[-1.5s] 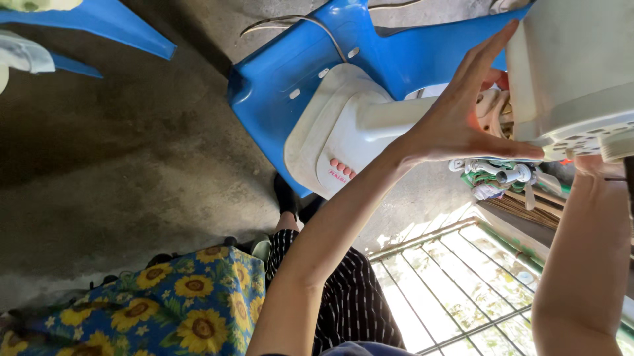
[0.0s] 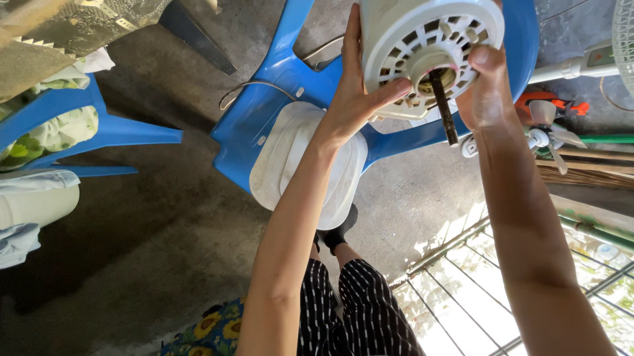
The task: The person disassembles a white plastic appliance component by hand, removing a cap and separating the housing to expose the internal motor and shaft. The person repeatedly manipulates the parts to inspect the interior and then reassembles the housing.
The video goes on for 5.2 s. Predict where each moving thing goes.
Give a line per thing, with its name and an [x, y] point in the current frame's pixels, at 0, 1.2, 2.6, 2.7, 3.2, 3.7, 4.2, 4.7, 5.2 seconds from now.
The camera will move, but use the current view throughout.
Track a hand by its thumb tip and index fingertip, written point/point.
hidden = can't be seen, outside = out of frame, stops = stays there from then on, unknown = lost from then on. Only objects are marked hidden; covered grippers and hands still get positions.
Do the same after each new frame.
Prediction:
white table fan body with motor housing: [391, 99] [401, 20] [395, 28] [394, 29] [392, 30] [392, 32] [393, 37] [398, 44] [398, 47]
white vented motor cap: [433, 51] [423, 81] [405, 100] [403, 101] [396, 104] [399, 105] [404, 103] [418, 103] [416, 110]
left hand: [411, 94]/[356, 9] [393, 108]/[352, 12] [380, 104]/[370, 55] [367, 104]/[369, 54] [345, 94]/[366, 55] [343, 109]/[359, 63] [358, 115]/[346, 74] [366, 132]/[358, 98] [365, 129]/[360, 104]
right hand: [475, 57]/[452, 14] [454, 90]/outside [436, 111]/[471, 81] [435, 114]/[468, 81] [430, 116]/[460, 89] [428, 117]/[464, 79] [434, 118]/[468, 87] [457, 113]/[481, 86] [455, 124]/[474, 110]

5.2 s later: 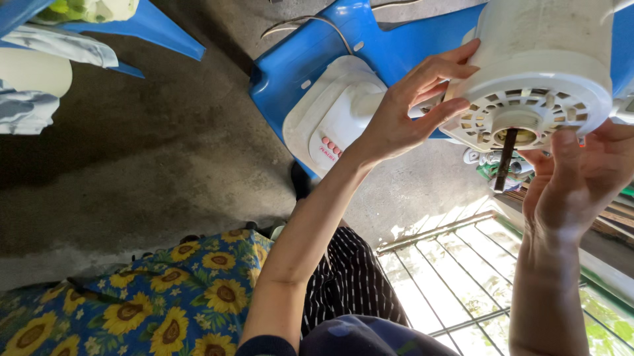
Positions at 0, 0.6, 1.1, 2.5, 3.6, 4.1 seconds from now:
white table fan body with motor housing: [540, 30] [529, 36] [528, 31] [514, 44] [491, 42] [492, 48]
white vented motor cap: [525, 104] [526, 109] [534, 103] [506, 113] [477, 112] [477, 113]
left hand: [465, 108]/[471, 80] [471, 108]/[470, 88] [468, 130]/[461, 89] [454, 139]/[437, 97] [432, 136]/[416, 100] [431, 133]/[419, 102]
right hand: [557, 130]/[579, 122] [559, 135]/[577, 118] [559, 133]/[579, 112] [543, 141]/[568, 127] [520, 126]/[542, 112] [518, 134]/[544, 104]

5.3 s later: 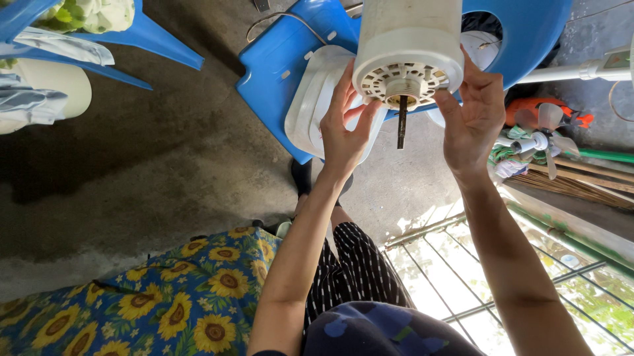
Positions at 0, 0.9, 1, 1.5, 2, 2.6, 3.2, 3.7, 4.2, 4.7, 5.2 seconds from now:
white table fan body with motor housing: [409, 18] outside outside outside outside outside [414, 24] [413, 30] outside outside outside
white vented motor cap: [407, 71] [403, 71] [403, 69] [405, 70] [417, 51] outside outside outside outside outside outside
left hand: [379, 104]/[354, 63] [366, 95]/[353, 64] [365, 95]/[354, 65] [368, 95]/[357, 72] [378, 88]/outside [417, 24]/outside outside [435, 23]/outside [441, 17]/outside [439, 19]/outside [434, 30]/outside
right hand: [441, 92]/[463, 74] [434, 87]/[453, 67] [434, 87]/[452, 67] [431, 86]/[457, 51] [439, 80]/outside outside outside outside outside outside outside

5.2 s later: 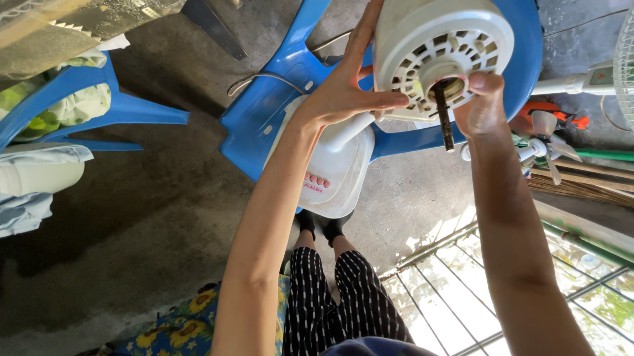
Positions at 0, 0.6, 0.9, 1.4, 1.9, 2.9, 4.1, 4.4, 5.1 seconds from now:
white table fan body with motor housing: [411, 10] [421, 13] [413, 38] [381, 81] [364, 128] [361, 161] [389, 112] [407, 100] [418, 82]
white vented motor cap: [444, 61] [444, 77] [422, 112] [366, 149] [340, 183] [330, 206] [334, 154] [360, 106] [354, 93]
left hand: [404, 111]/[376, 5] [415, 125]/[380, 7] [398, 149]/[371, 34] [346, 166]/[321, 118] [378, 196]/[290, 153] [357, 221]/[306, 181] [373, 192]/[295, 148] [373, 129]/[341, 70] [357, 92]/[347, 68]
right hand: [472, 79]/[449, 41] [459, 98]/[446, 68] [439, 136]/[470, 36] [375, 176]/[440, 86] [359, 212]/[405, 123] [376, 195]/[381, 115] [404, 124]/[401, 56] [454, 72]/[446, 37] [450, 84]/[483, 6]

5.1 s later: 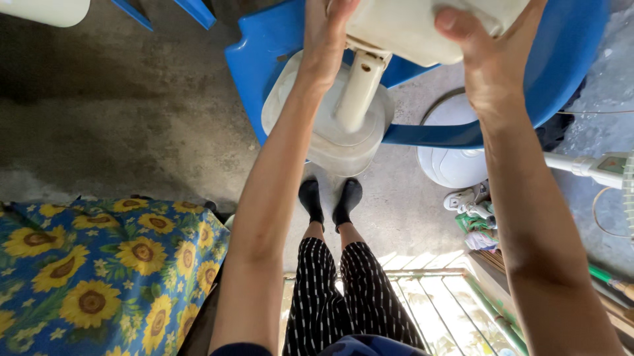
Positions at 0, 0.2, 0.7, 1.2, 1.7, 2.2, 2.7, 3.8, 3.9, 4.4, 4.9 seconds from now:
white table fan body with motor housing: [416, 28] [425, 23] [463, 16] [472, 17] [479, 14] [464, 25] [462, 24] [474, 44] [472, 49] [462, 49] [459, 47]
white vented motor cap: [349, 15] [354, 8] [379, 4] outside [389, 2] [370, 12] [373, 13] [385, 26] [387, 29] [396, 34] [394, 37]
left hand: [350, 2]/outside [351, 6]/[352, 1] [387, 43]/outside [376, 42]/outside [379, 69]/outside [371, 61]/outside [375, 57]/outside [388, 84]/outside [389, 86]/outside [402, 82]/[390, 4] [402, 93]/[390, 6]
right hand: [445, 27]/outside [444, 35]/outside [443, 69]/outside [443, 74]/outside [447, 76]/outside [441, 77]/outside [448, 73]/outside [425, 104]/outside [438, 102]/outside unknown

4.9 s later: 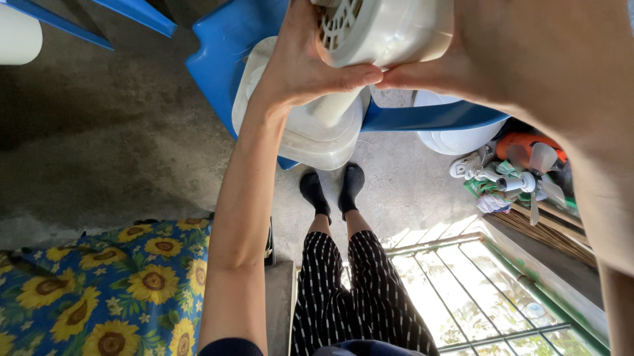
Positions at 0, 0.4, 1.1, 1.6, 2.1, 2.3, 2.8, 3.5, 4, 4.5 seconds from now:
white table fan body with motor housing: [421, 30] [419, 28] [415, 27] [410, 35] [415, 51] [417, 50] [417, 36] [413, 35] [410, 45] [403, 41]
white vented motor cap: [352, 30] [353, 36] [349, 37] [345, 36] [346, 43] [350, 42] [347, 35] [348, 38] [345, 38] hidden
left hand: [372, 87]/outside [373, 90]/outside [344, 99]/outside [331, 83]/outside [341, 72]/[331, 26] [345, 72]/[333, 30] [355, 84]/[354, 11] [354, 71]/[331, 2] [324, 57]/[328, 36] [321, 46]/[308, 53]
right hand: [395, 93]/[434, 3] [399, 109]/[400, 31] [392, 108]/[397, 34] [400, 75]/[407, 59] [406, 67]/[403, 49] [401, 72]/[404, 58] [402, 71]/[403, 60] [406, 66]/[412, 45] [409, 65]/[418, 32] [401, 69]/[411, 35]

